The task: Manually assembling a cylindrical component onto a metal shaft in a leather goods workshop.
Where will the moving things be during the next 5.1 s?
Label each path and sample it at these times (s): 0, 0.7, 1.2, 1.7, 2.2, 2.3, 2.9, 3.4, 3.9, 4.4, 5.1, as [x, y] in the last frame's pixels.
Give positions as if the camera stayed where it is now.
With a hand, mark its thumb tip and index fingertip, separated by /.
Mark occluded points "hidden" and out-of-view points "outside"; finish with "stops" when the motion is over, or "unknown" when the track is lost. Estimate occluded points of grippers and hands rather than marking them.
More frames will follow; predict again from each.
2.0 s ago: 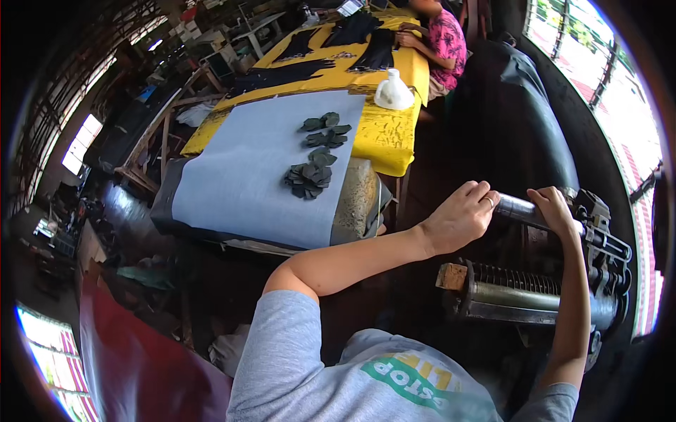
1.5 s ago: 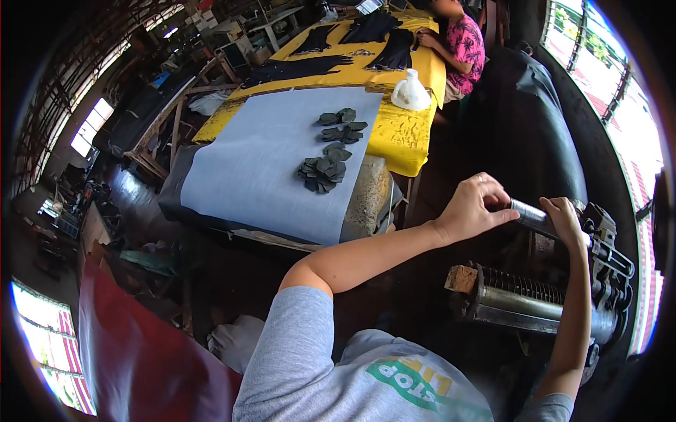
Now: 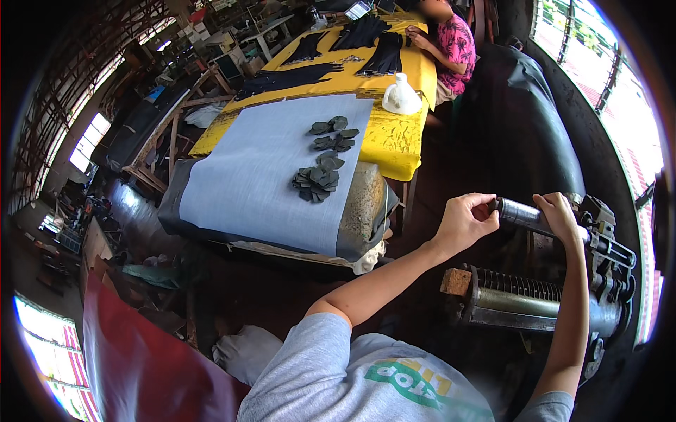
left hand: [496, 216]/[495, 196] [498, 216]/[497, 194] [493, 218]/[498, 190] [490, 219]/[500, 189] [486, 227]/[488, 202] [493, 230]/[493, 209] [492, 218]/[490, 205] [489, 216]/[491, 202] [487, 212]/[490, 200] [493, 218]/[491, 207] [482, 199]/[485, 194]

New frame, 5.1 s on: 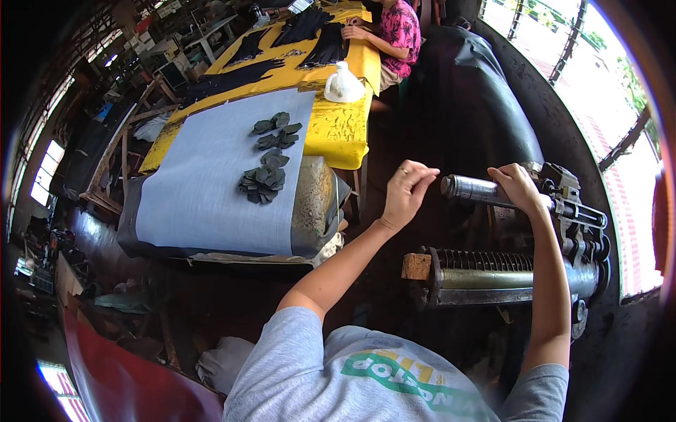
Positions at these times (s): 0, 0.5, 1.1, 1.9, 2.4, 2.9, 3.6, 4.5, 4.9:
left hand: [433, 178]/[435, 173] [446, 199]/[450, 176] [447, 201]/[452, 189] [443, 176]/[443, 175] [446, 179]/[443, 174] [445, 184]/[441, 175] [441, 174]/[435, 168] [443, 183]/[436, 180] [443, 190]/[441, 183]

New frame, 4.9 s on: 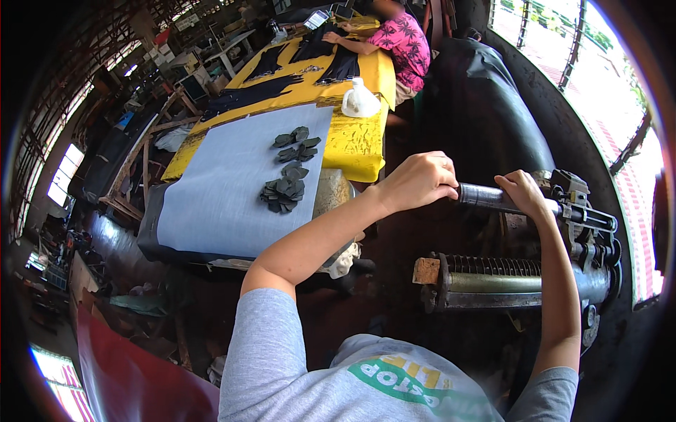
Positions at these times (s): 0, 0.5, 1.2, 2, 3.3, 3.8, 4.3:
left hand: [453, 198]/[451, 191] [448, 197]/[450, 180] [452, 216]/[448, 193] [452, 208]/[455, 184] [454, 199]/[448, 199] [452, 196]/[451, 195] [451, 193]/[456, 189]
right hand: [497, 176]/[507, 190] [496, 176]/[505, 187] [495, 176]/[503, 189] [487, 202]/[505, 203] [484, 209]/[502, 199] stops

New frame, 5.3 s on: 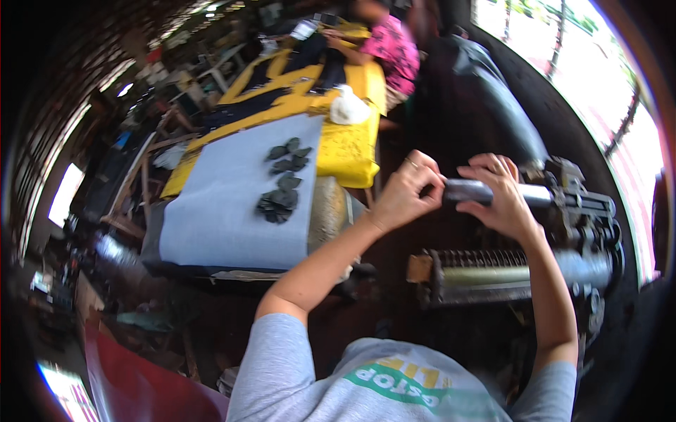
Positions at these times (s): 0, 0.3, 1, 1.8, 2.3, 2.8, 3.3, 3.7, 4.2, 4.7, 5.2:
right hand: [465, 207]/[468, 172] [457, 201]/[449, 187] [460, 193]/[458, 190] [460, 178]/[456, 178] [479, 162]/[476, 159] [483, 173]/[476, 173] [482, 174]/[476, 174] [483, 175]/[477, 175] [483, 173]/[478, 174] [483, 170]/[478, 171] [483, 171]/[483, 167]

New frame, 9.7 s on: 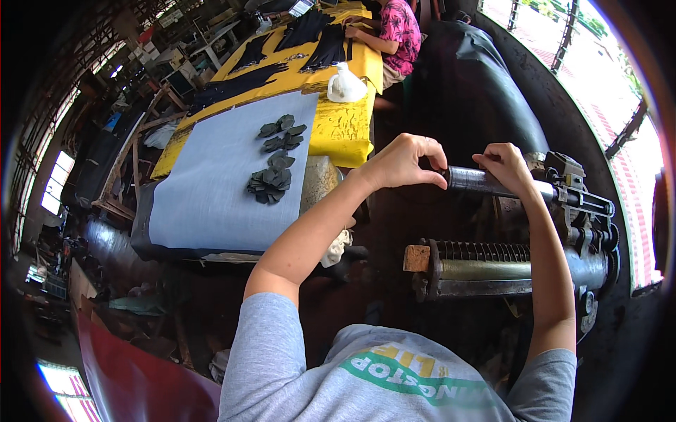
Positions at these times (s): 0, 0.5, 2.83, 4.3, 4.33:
right hand: [475, 158]/[486, 162] [475, 158]/[486, 164] [473, 156]/[483, 165] [469, 159]/[475, 170] [469, 159]/[475, 169]

